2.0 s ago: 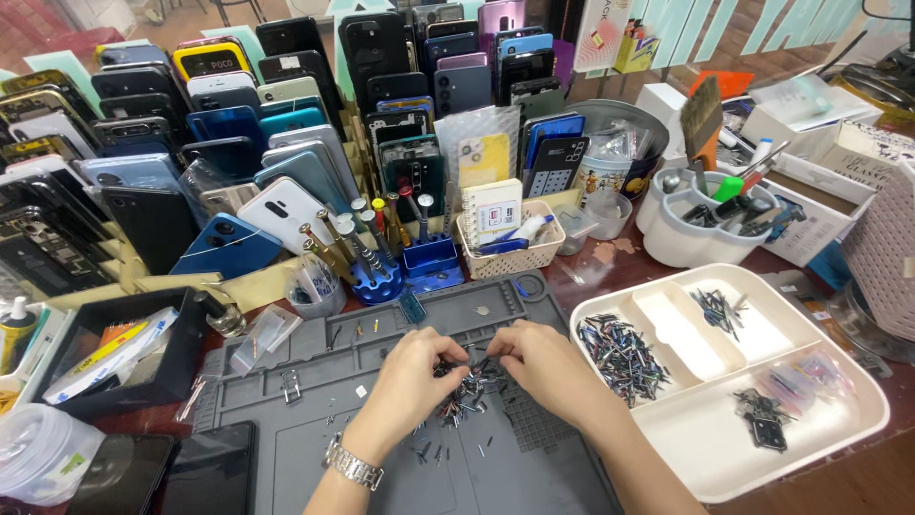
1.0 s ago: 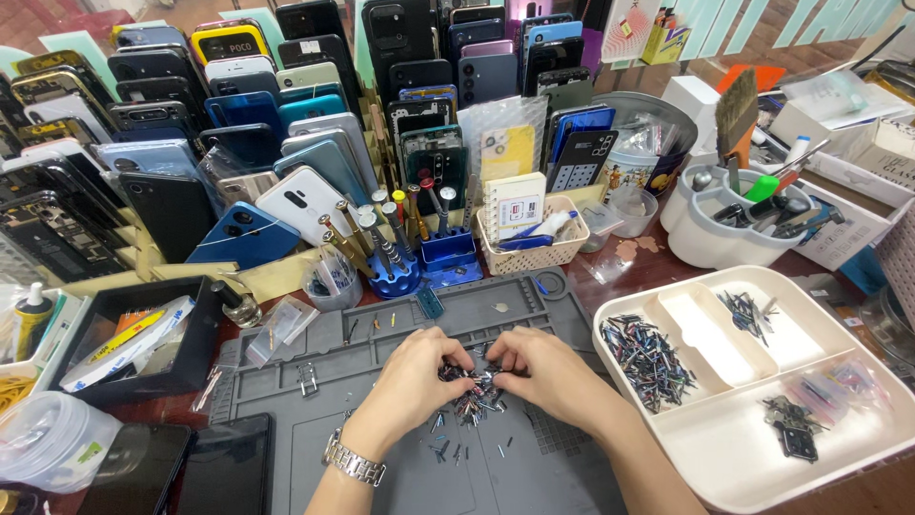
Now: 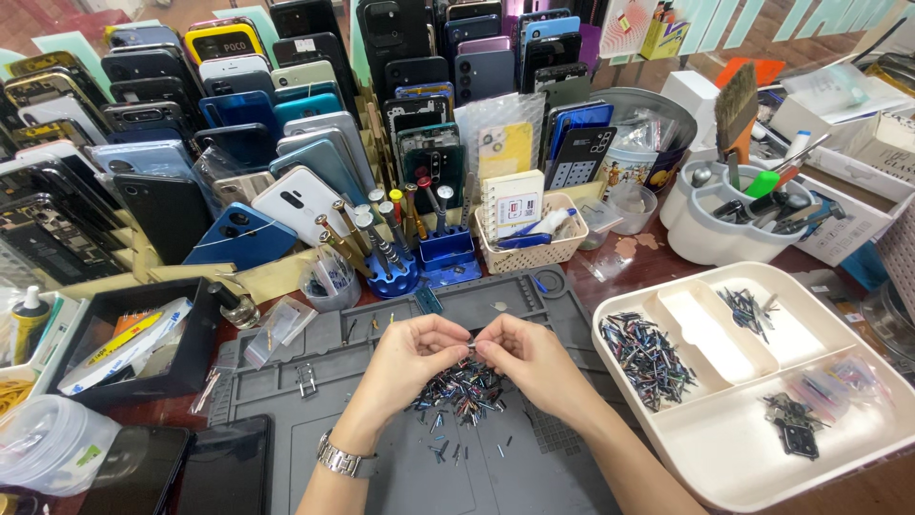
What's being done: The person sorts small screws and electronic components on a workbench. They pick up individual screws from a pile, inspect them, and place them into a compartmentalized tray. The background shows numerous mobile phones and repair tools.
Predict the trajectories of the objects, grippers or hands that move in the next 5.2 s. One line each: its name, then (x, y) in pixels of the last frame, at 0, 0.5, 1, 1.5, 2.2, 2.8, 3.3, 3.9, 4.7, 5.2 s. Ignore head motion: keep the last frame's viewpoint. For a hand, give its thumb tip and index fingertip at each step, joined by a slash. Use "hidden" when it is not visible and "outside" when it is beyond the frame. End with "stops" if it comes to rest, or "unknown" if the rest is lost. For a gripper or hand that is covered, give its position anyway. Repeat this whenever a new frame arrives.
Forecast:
small metal phone parts: (472, 346) (473, 347) (470, 345) (472, 340) (475, 336) (590, 335) (679, 362) hidden hidden hidden
left hand: (464, 349)/(466, 340) (466, 351)/(468, 347) (466, 344)/(471, 346) (468, 344)/(474, 348) (467, 335)/(465, 324) (583, 339)/(577, 341) (600, 299)/(667, 341) (484, 321)/(484, 318) (459, 368)/(454, 356) (492, 388)/(485, 370)
right hand: (479, 345)/(477, 350) (480, 342)/(486, 355) (474, 348)/(481, 353) (479, 341)/(473, 336) (480, 340)/(480, 340) (599, 333)/(602, 336) (692, 360)/(702, 357) (531, 374)/(537, 363) (516, 335)/(520, 338) (523, 389)/(526, 369)

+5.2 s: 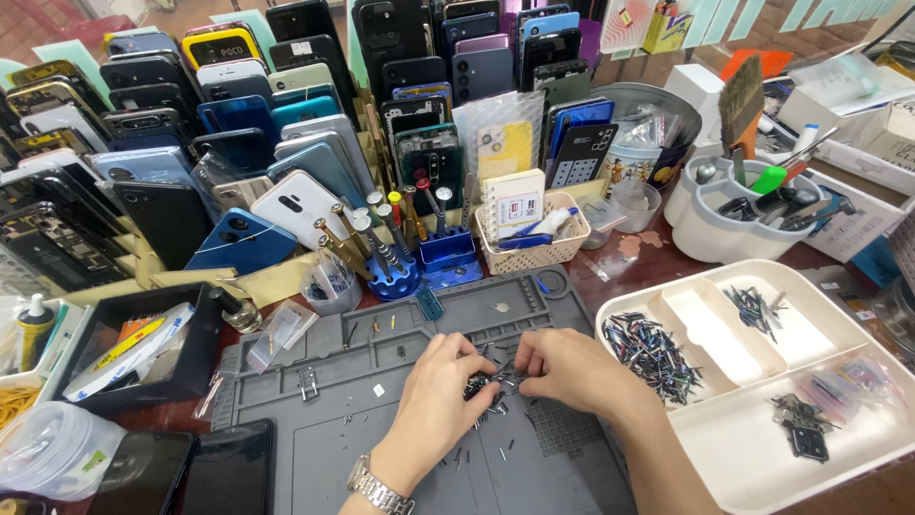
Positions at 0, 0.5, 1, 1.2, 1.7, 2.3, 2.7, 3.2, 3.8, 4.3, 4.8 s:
thin dark phone part: hidden hidden hidden hidden hidden hidden (478, 357) (504, 344) (742, 327) (767, 315) hidden
left hand: (495, 392)/(489, 373) (481, 388)/(476, 382) (481, 381)/(477, 373) (478, 379)/(475, 374) (471, 371)/(466, 367) (463, 368)/(461, 362) (472, 370)/(464, 368) (499, 356)/(495, 344) (723, 330)/(723, 321) (735, 310)/(754, 305) (616, 312)/(623, 303)
right hand: (527, 392)/(530, 372) (514, 376)/(525, 371) (506, 384)/(514, 375) (502, 361)/(509, 353) (498, 378)/(505, 370) (497, 379)/(496, 367) (491, 359)/(498, 351) (517, 347)/(517, 339) (756, 340)/(758, 334) (783, 332)/(775, 323) (658, 321)/(658, 307)

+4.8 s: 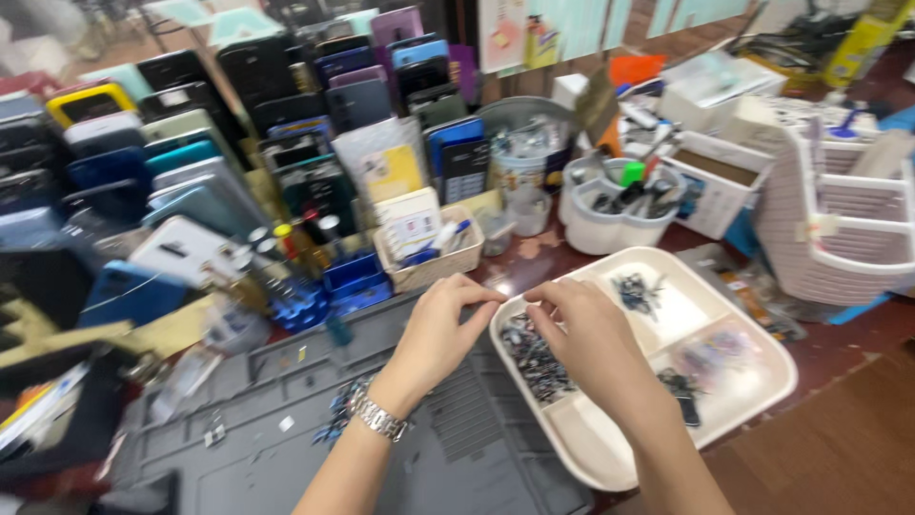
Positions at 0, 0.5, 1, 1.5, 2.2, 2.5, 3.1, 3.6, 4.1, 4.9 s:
small metal phone parts: hidden hidden hidden hidden (360, 396) (374, 373) (363, 375) (362, 366) (358, 363) (507, 329)
left hand: (494, 311)/(502, 302) (363, 378)/(361, 375) (342, 382)/(341, 385) (344, 410)/(340, 401) (352, 400)/(351, 405) (338, 378)/(338, 384) (355, 377)/(364, 377) (356, 375)/(366, 375) (356, 373)/(363, 376) (505, 348)/(502, 346)
right hand: (529, 314)/(531, 301) (391, 388)/(392, 373) (363, 407)/(369, 393) (372, 381)/(369, 370) (368, 397)/(375, 389) (380, 377)/(386, 368) (364, 375)/(370, 376) (371, 357)/(364, 362) (367, 360)/(367, 364) (516, 327)/(514, 329)

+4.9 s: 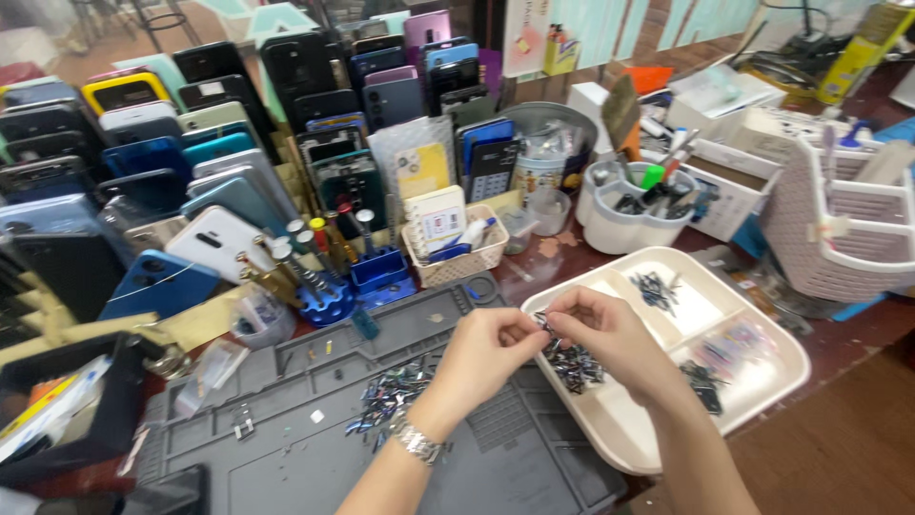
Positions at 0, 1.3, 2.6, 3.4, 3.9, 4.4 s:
small metal phone parts: hidden hidden (394, 370) (397, 351) (407, 343) (395, 355)
left hand: (544, 338)/(538, 337) (378, 373)/(378, 372) (384, 362)/(387, 371) (390, 360)/(389, 359) (391, 379)/(386, 378) (385, 358)/(393, 356)
right hand: (552, 319)/(548, 321) (414, 384)/(412, 372) (404, 373)/(405, 373) (409, 347)/(415, 351) (411, 346)/(418, 349) (401, 357)/(404, 364)

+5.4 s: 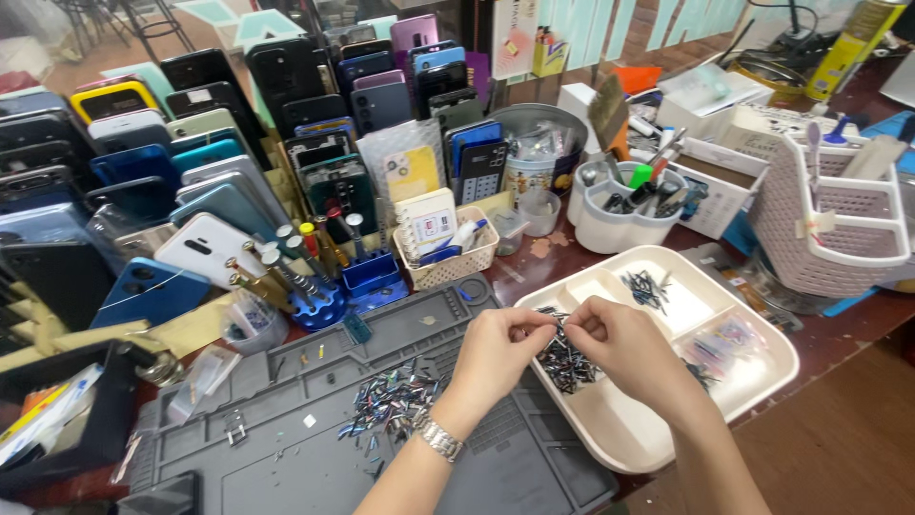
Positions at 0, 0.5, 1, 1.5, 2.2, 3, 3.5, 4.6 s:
small metal phone parts: hidden hidden hidden hidden (393, 366) (381, 361) (390, 348) (382, 356)
left hand: (548, 334)/(546, 325) (533, 338)/(535, 325) (363, 343)/(374, 337) (350, 357)/(362, 350) (380, 396)/(370, 390) (376, 363)/(384, 367) (372, 399)/(370, 386) (371, 363)/(379, 367)
right hand: (568, 331)/(576, 333) (582, 322)/(580, 314) (422, 373)/(416, 365) (401, 390)/(406, 381) (398, 367)/(405, 362) (386, 362)/(385, 361) (396, 345)/(400, 346) (392, 351)/(384, 348)

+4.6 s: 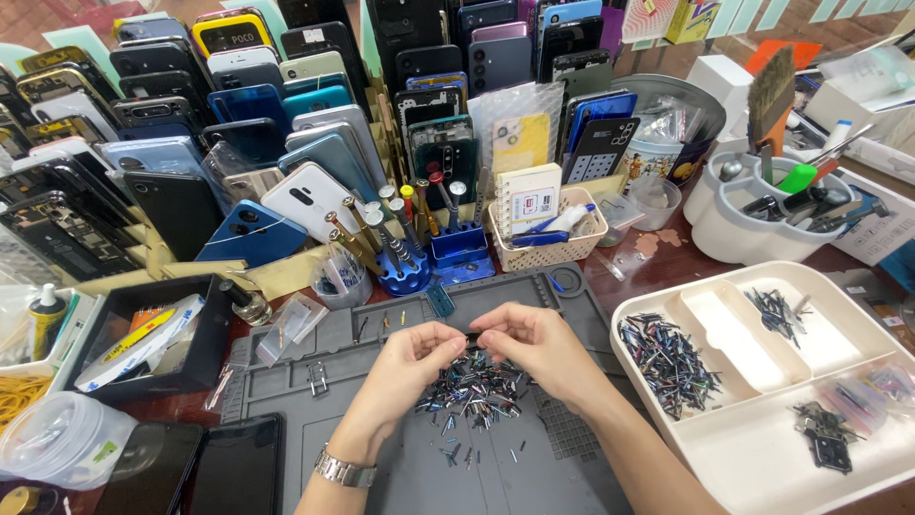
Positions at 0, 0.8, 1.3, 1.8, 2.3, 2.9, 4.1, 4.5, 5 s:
small metal phone parts: (472, 339) (482, 341) (667, 338) (693, 351) hidden hidden hidden hidden hidden
left hand: (461, 344)/(466, 349) (469, 341)/(474, 331) (664, 347)/(657, 333) (658, 357)/(650, 344) (502, 366)/(493, 351) (488, 374)/(480, 368) (480, 360)/(475, 351) (474, 347)/(471, 347) (474, 350)/(471, 351)
right hand: (486, 337)/(475, 331) (493, 342)/(489, 344) (672, 350)/(670, 355) (702, 360)/(706, 347) (522, 377)/(524, 360) (504, 374)/(509, 361) (488, 342)/(488, 340) (487, 335)/(482, 322) (480, 336)/(471, 332)

